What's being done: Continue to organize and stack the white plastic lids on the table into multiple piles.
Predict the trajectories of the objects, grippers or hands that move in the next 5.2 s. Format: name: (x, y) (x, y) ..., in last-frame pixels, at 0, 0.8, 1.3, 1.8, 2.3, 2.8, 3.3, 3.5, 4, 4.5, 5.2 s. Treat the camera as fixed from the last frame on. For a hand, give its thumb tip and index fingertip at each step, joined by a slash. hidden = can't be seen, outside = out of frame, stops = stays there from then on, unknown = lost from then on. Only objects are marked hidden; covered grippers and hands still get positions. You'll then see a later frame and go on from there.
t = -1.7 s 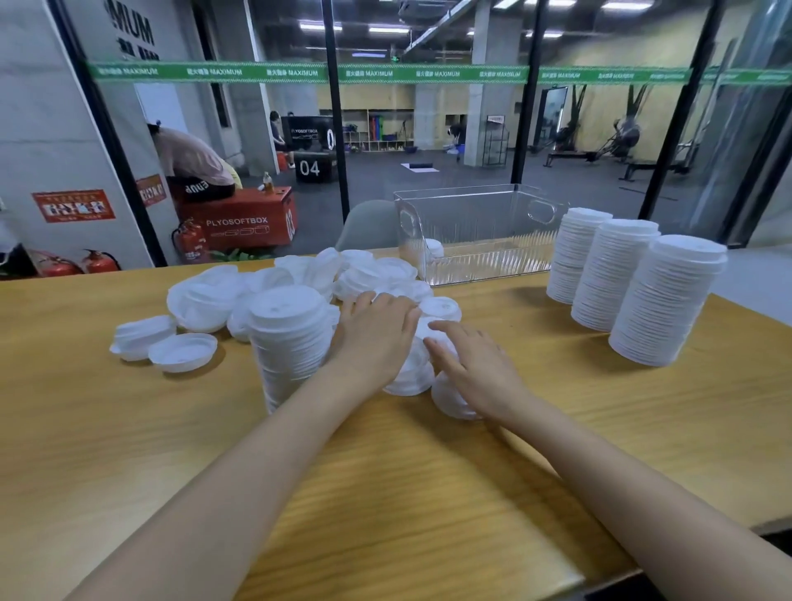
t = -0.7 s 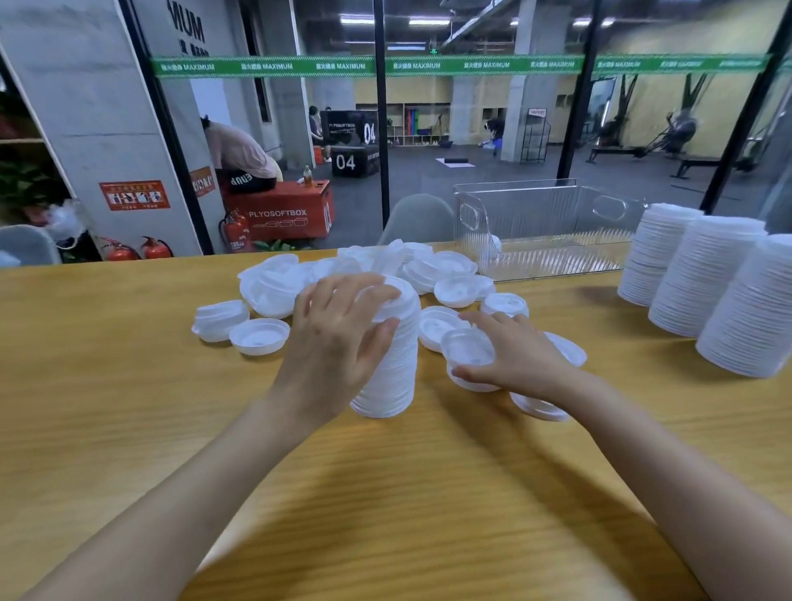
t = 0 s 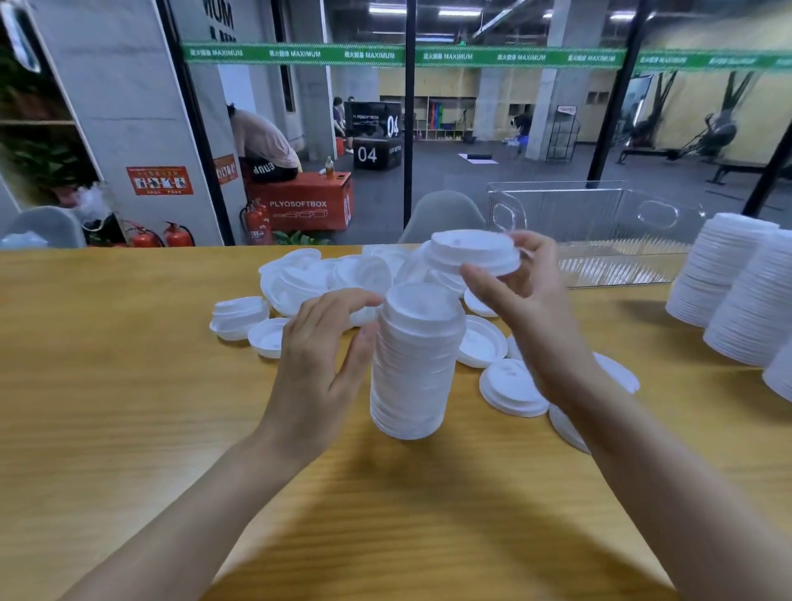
white plastic lid: (471, 252) (417, 301) (407, 300) (413, 301) (413, 301) (413, 301) hidden hidden hidden hidden hidden
white plastic lid: (514, 385) (514, 385) (514, 385) (514, 385) (509, 376) (459, 276) (416, 290) stops
white plastic lid: (569, 429) (569, 429) (569, 429) (569, 429) (569, 429) (569, 429) (569, 429) (569, 429) (569, 429) (569, 429) (588, 419)
left hand: (369, 320)/(381, 297) (383, 326)/(378, 291) (382, 321)/(383, 285) (390, 326)/(386, 284) (392, 327)/(387, 285) (394, 330)/(384, 285) (393, 333)/(378, 281) (394, 333)/(378, 281) (396, 333)/(372, 264) (401, 339)/(396, 287) (400, 338)/(395, 285)
right hand: (458, 273)/(494, 242) (419, 343)/(431, 281) (429, 326)/(432, 285) (498, 375)/(505, 336) (499, 392)/(502, 361) (466, 301)/(460, 272) (418, 325)/(408, 292) (419, 327)/(411, 295) (423, 328)/(416, 279) (540, 401)/(547, 361) (563, 423)/(589, 379)

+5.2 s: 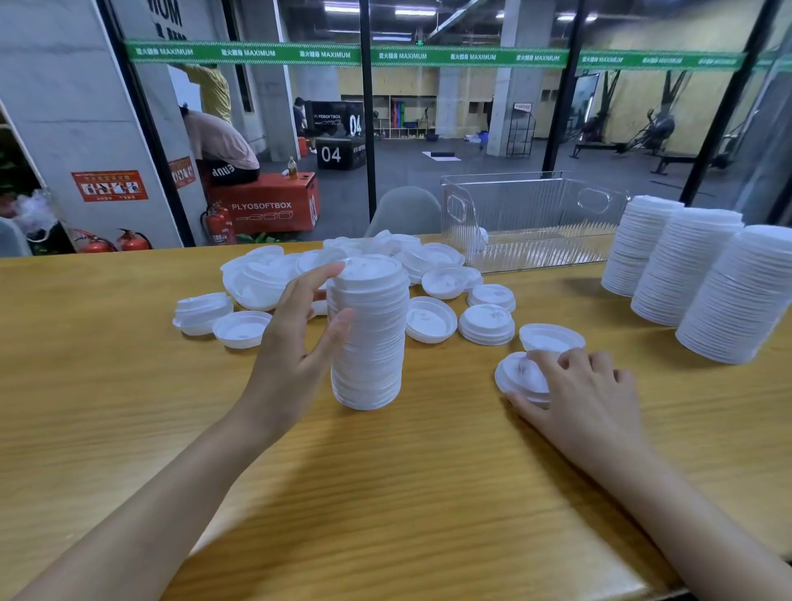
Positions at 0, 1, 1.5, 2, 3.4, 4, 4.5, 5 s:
white plastic lid: (526, 377) (362, 256) (360, 266) (367, 266) (367, 266) hidden hidden hidden
white plastic lid: (552, 340) hidden hidden hidden (457, 352) (366, 250) (363, 261) (362, 261)
left hand: (351, 311)/(345, 265) (350, 311)/(320, 251) (351, 313)/(332, 258) (355, 315)/(338, 263) (355, 316)/(337, 261) (351, 309)/(317, 249) stops
right hand: (506, 383)/(528, 344) (366, 278)/(359, 253) (360, 295)/(353, 264) (485, 348)/(485, 340) (451, 369)/(451, 343) (368, 268)/(363, 243) (364, 288)/(360, 261) (396, 261)/(398, 226)

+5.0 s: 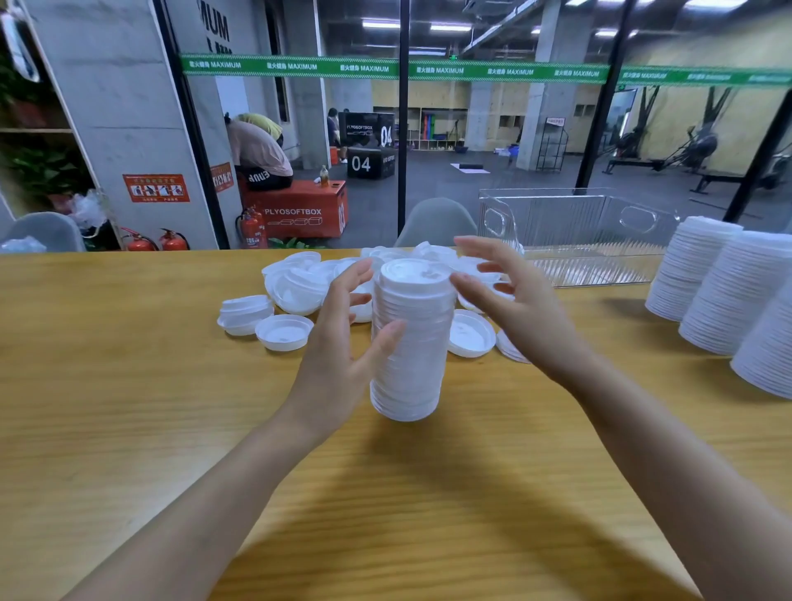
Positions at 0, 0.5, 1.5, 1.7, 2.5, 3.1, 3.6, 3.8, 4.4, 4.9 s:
white plastic lid: (470, 333) (471, 333) (476, 360) (475, 358) (455, 255) (414, 265) stops
white plastic lid: hidden hidden (473, 369) (473, 369) (473, 369) (473, 369) (473, 369) (473, 369) (475, 363) (450, 247)
left hand: (404, 321)/(375, 260) (405, 321)/(382, 262) (405, 321)/(383, 262) (403, 322)/(382, 265) (405, 320)/(382, 261) (400, 324)/(374, 257) (399, 323)/(391, 271) (400, 325)/(390, 270) (403, 325)/(387, 268) (402, 323)/(382, 263)
right hand: (450, 275)/(451, 240) (462, 350)/(465, 326) (474, 385)/(474, 345) (476, 385)/(475, 349) (470, 272)/(470, 252) (428, 295)/(423, 265) (457, 291)/(455, 253) (474, 358)/(475, 322) (473, 379)/(471, 351) (459, 273)/(455, 248)

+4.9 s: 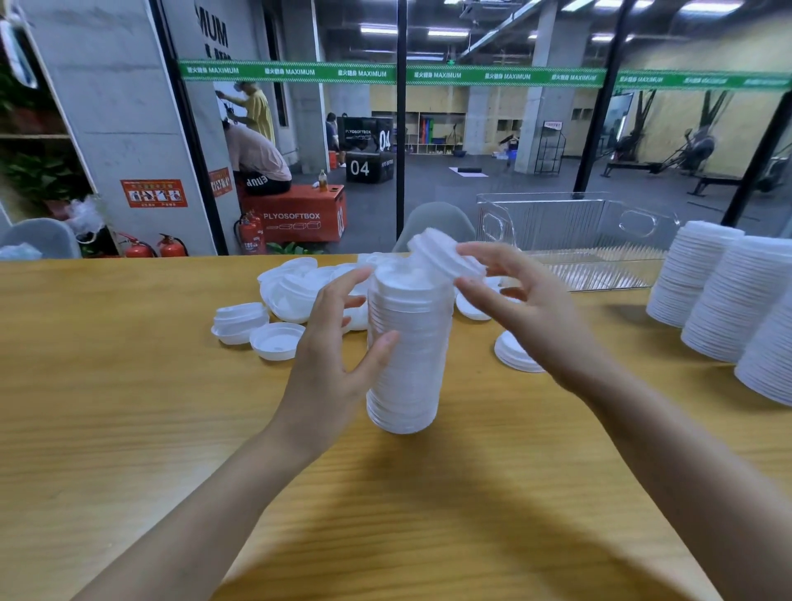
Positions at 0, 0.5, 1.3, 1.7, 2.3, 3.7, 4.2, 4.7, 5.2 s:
tall stack of white lids: (408, 347) (408, 347) (408, 347) (408, 347) (448, 347) (725, 338) stops
white plastic lid: (445, 257) (413, 268) (409, 280) (410, 274) (452, 272) outside outside hidden hidden
loose heap of white lids: (337, 279) (337, 279) (337, 279) (337, 279) (337, 279) (337, 279) (337, 279) (337, 279) (391, 234)
left hand: (397, 334)/(376, 272) (395, 330)/(370, 267) (393, 336)/(379, 281) (385, 395)/(346, 311) (448, 437)/(423, 342) (593, 385)/(588, 336) (364, 359)/(357, 313) (379, 245)/(377, 221) (396, 251)/(389, 250)
right hand: (456, 282)/(452, 256) (426, 296)/(413, 266) (419, 307)/(408, 274) (435, 379)/(461, 297) (446, 431)/(469, 362) (611, 386)/(639, 329) (417, 352)/(425, 299) (416, 225)/(420, 217) (422, 248)/(425, 249)

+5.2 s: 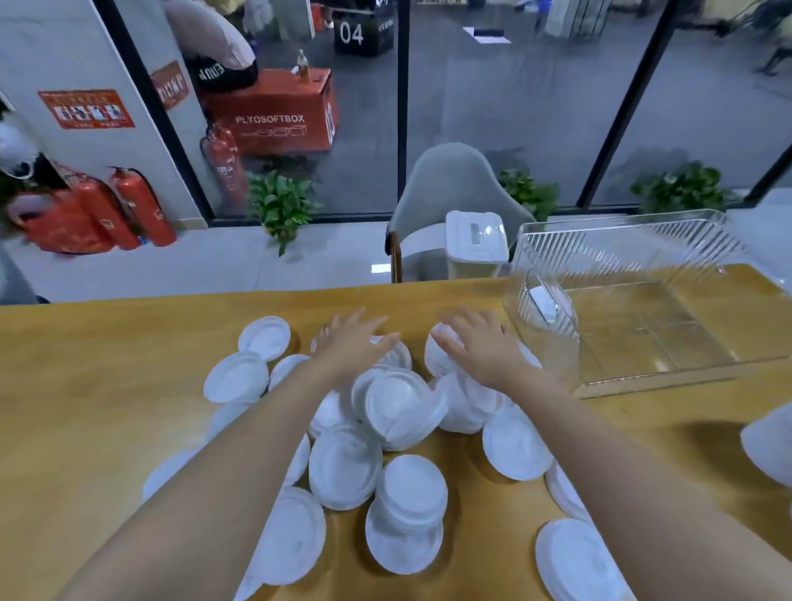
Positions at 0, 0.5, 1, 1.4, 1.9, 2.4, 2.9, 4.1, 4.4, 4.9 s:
small stack of white lids: (170, 476) (170, 476) (170, 476) (170, 476) (170, 476) (128, 546) outside stops
loose heap of white lids: (390, 397) (414, 467) (440, 580) (403, 543) (304, 501) (316, 594) outside outside outside outside
left hand: (398, 333)/(388, 313) (409, 399)/(402, 381) (419, 487)/(413, 446) (274, 388)/(274, 366) (251, 351)/(269, 347) (248, 467)/(269, 441) (253, 592)/(271, 553) (567, 582)/(550, 541) outside/(525, 567) outside
right hand: (436, 333)/(439, 314) (455, 398)/(446, 377) (473, 468)/(457, 455) (314, 403)/(325, 384) (254, 377)/(267, 352) (252, 493)/(265, 449) outside/(288, 572) outside/(585, 563) outside outside

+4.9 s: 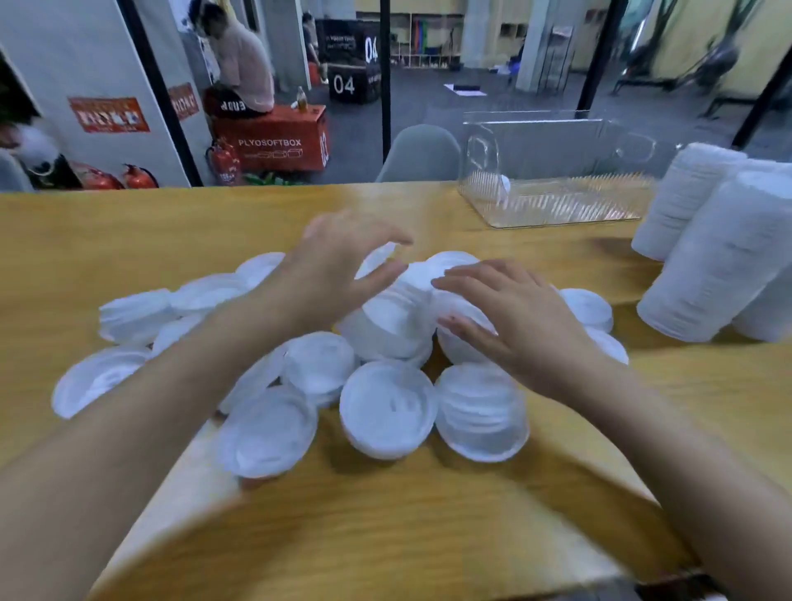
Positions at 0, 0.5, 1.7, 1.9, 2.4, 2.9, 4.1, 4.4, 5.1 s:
small stack of white lids: (478, 403) (478, 403) (478, 403) (478, 403) (478, 403) (478, 403) (478, 403) (510, 383) (421, 426)
nested white plastic lids: (387, 408) (390, 420) (411, 420) (399, 421) (427, 425) (432, 431) (387, 444) (405, 438) (417, 443)
left hand: (406, 261)/(409, 247) (380, 481)/(381, 428) (376, 426)/(384, 401) (368, 448)/(373, 395) (427, 481)/(409, 392) (440, 499)/(422, 396) (394, 515)/(378, 415) (416, 509)/(397, 405) (400, 502)/(382, 391)
right hand: (443, 315)/(434, 287) (449, 481)/(448, 416) (465, 435)/(453, 388) (409, 471)/(411, 399) (439, 472)/(445, 416) (441, 495)/(437, 421) (437, 465)/(421, 404) (502, 413)/(508, 359) (408, 461)/(405, 399)

